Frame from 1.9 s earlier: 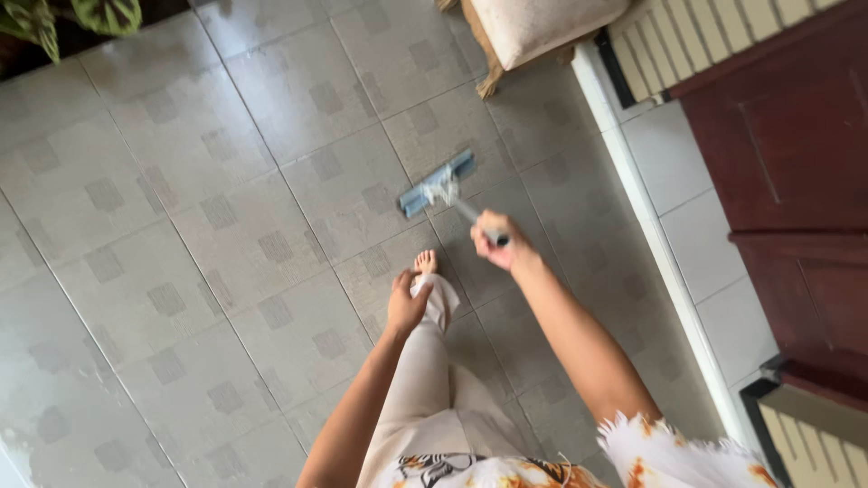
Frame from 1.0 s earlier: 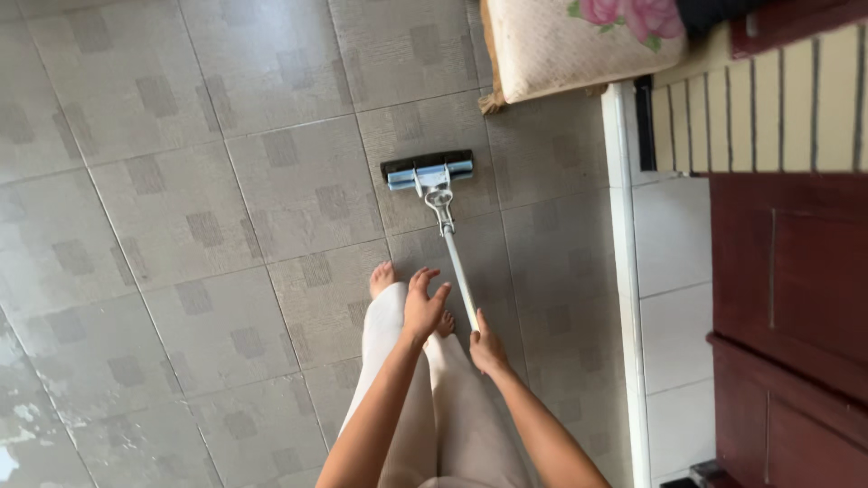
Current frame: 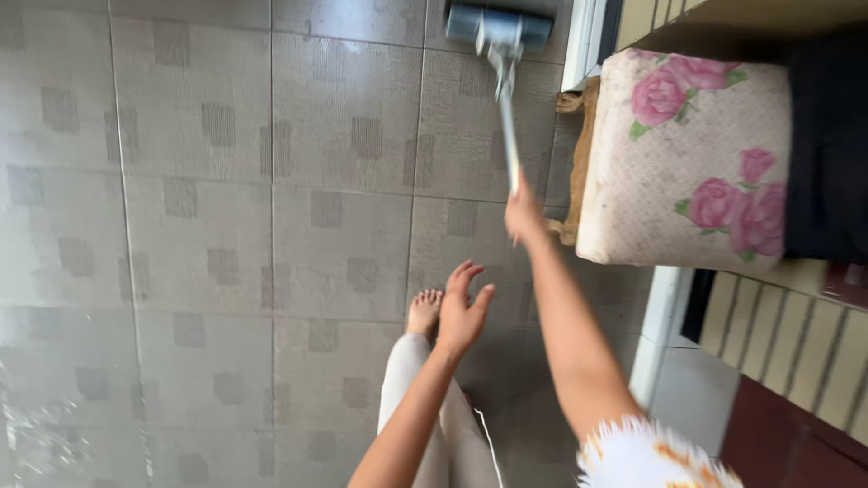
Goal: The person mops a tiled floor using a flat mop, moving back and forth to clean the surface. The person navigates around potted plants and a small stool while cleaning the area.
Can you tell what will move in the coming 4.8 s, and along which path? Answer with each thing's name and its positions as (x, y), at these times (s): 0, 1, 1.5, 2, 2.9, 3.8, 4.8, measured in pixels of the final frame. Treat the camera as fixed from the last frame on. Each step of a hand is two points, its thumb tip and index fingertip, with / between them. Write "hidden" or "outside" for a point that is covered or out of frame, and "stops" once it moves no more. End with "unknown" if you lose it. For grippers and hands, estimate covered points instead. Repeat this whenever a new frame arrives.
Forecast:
sponge mop with blue head and grey handle: (505, 98) (435, 83) (443, 249) (398, 279) (382, 289) (284, 207) (480, 312)
left hand: (489, 287)/(481, 267) (472, 330)/(463, 309) (451, 351)/(442, 331) (440, 377)/(433, 358) (408, 387)/(401, 369) (384, 368)/(376, 352) (449, 361)/(445, 343)
right hand: (514, 193)/(523, 162) (470, 161)/(474, 133) (493, 344)/(491, 311) (463, 365)/(456, 334) (454, 367)/(445, 337) (368, 257)/(357, 233) (525, 409)/(526, 379)

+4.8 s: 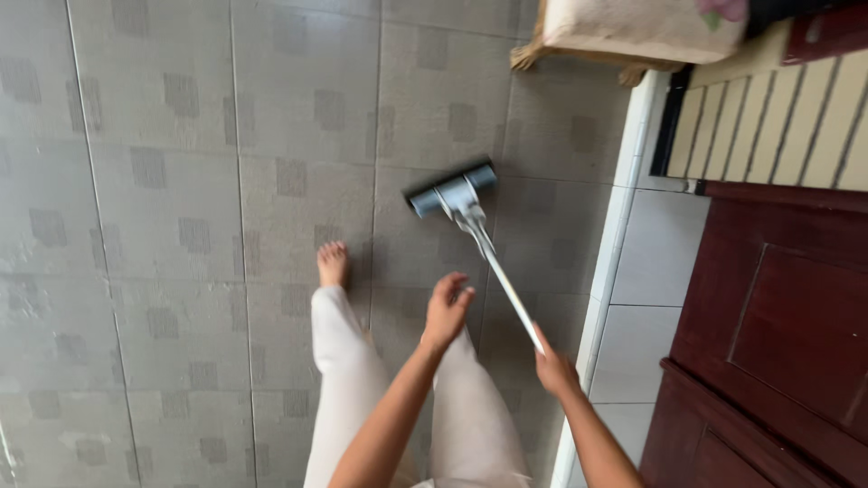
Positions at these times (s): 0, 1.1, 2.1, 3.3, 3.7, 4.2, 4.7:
sponge mop with blue head and grey handle: (491, 258) (510, 35) (484, 267) (530, 151) (516, 175) (548, 142) (564, 84)
left hand: (470, 290)/(465, 276) (484, 226)/(480, 212) (483, 283)/(479, 270) (508, 272)/(501, 259) (522, 243)/(505, 221) (513, 251)/(498, 233) (497, 272)/(486, 258)
right hand: (534, 345)/(534, 318) (509, 85)/(521, 66) (506, 375)/(516, 343) (503, 266)/(498, 267) (506, 209)/(509, 210) (544, 158)/(559, 136) (560, 189)/(572, 164)

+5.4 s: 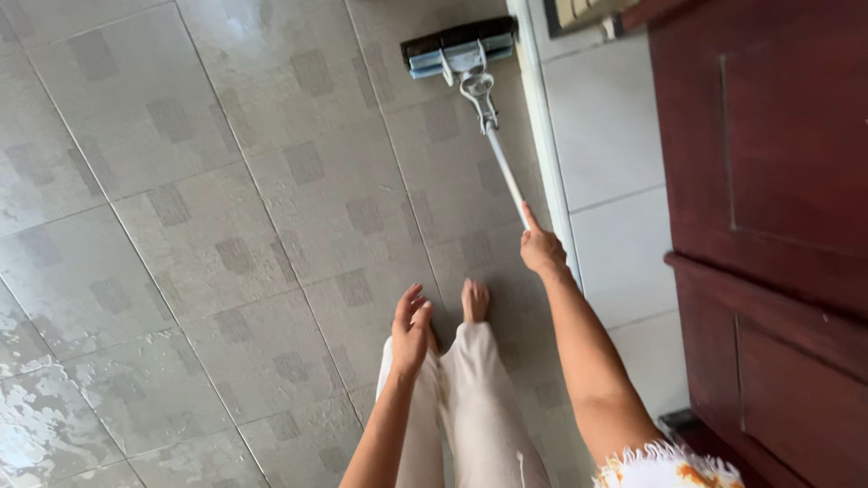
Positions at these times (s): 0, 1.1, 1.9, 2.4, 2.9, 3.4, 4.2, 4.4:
sponge mop with blue head and grey handle: (491, 133) (471, 233) (395, 55) (444, 282) (434, 250) (291, 47) (407, 307) (415, 327)
left hand: (426, 306)/(418, 287) (413, 311)/(408, 295) (372, 290)/(367, 275) (379, 302)/(375, 288) (375, 301)/(374, 285) (330, 291)/(328, 275) (341, 313)/(343, 297) (347, 328)/(349, 313)
right hand: (526, 233)/(526, 203) (523, 296)/(520, 268) (441, 139)/(437, 100) (486, 365)/(482, 323) (477, 308)/(477, 274) (342, 118)/(337, 81) (447, 392)/(440, 346) (454, 384)/(447, 345)

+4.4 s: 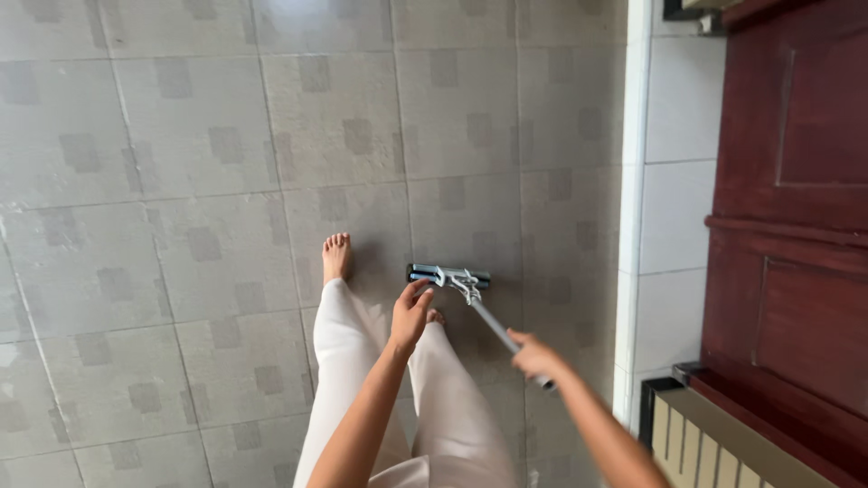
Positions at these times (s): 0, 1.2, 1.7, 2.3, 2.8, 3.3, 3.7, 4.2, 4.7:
sponge mop with blue head and grey handle: (479, 306) (420, 140) (450, 314) (407, 109) (410, 64) (436, 271) (448, 307) (394, 90) (393, 108)
left hand: (431, 290)/(429, 279) (402, 263)/(401, 252) (398, 290)/(400, 278) (391, 266)/(391, 255) (385, 262)/(386, 251) (388, 282)/(390, 272) (387, 293)/(389, 280) (375, 257)/(378, 243) (357, 266)/(359, 255)
right hand: (515, 363)/(507, 327) (460, 227)/(453, 186) (482, 392)/(479, 352) (444, 175)/(447, 144) (439, 140)/(439, 106) (471, 365)/(468, 328) (476, 370)/(478, 337) (421, 160)/(430, 133) (427, 194)/(431, 163)

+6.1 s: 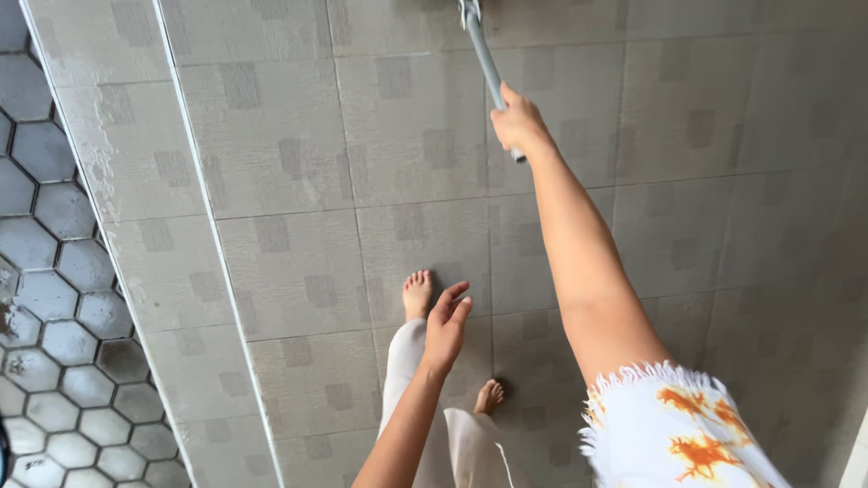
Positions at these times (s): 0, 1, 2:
sponge mop with blue head and grey handle: (475, 27) (499, 353) (486, 83)
left hand: (467, 301)/(466, 285) (459, 349)/(460, 334) (445, 314)/(448, 299)
right hand: (500, 115)/(508, 83) (520, 431)/(524, 393) (496, 146)/(503, 115)

